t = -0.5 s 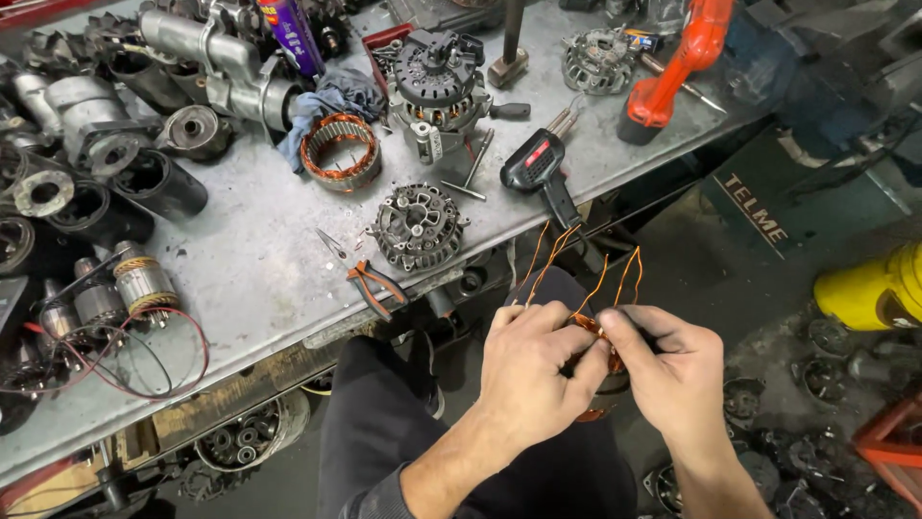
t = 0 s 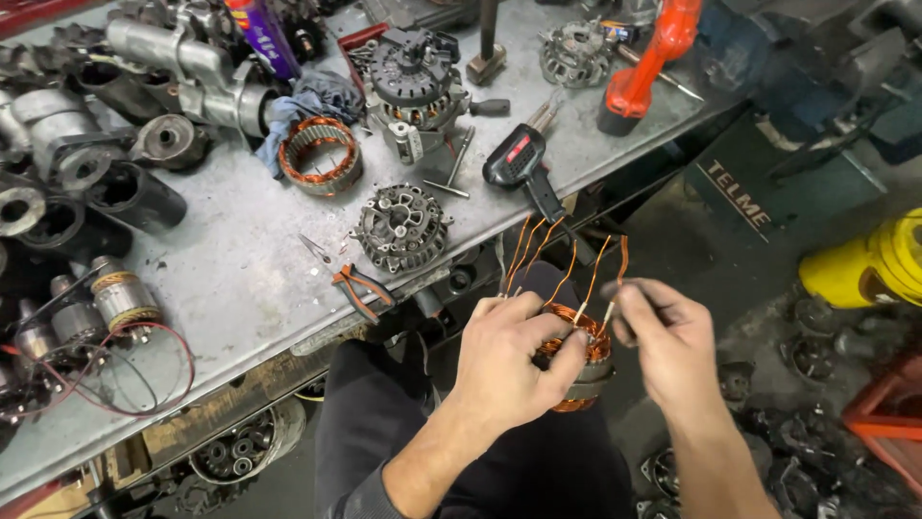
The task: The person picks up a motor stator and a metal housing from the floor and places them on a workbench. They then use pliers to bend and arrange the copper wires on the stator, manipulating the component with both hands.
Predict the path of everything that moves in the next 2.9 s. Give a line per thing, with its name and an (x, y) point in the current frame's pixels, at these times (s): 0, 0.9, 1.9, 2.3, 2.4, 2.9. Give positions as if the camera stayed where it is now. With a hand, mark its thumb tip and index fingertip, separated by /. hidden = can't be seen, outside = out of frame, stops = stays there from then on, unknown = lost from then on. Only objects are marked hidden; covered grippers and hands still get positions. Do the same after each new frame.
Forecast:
copper-wound stator with protruding wire leads: (571, 360) (560, 348) (531, 368) (534, 363) (535, 365) (526, 372)
left hand: (580, 341)/(567, 338) (574, 319)/(568, 284) (577, 258)/(566, 266) (570, 254)/(563, 259) (572, 256)/(565, 260) (572, 269)/(561, 270)
right hand: (633, 293)/(615, 292) (600, 307)/(583, 304) (548, 322)/(567, 292) (563, 295)/(557, 277) (562, 291)/(548, 279) (550, 315)/(538, 305)

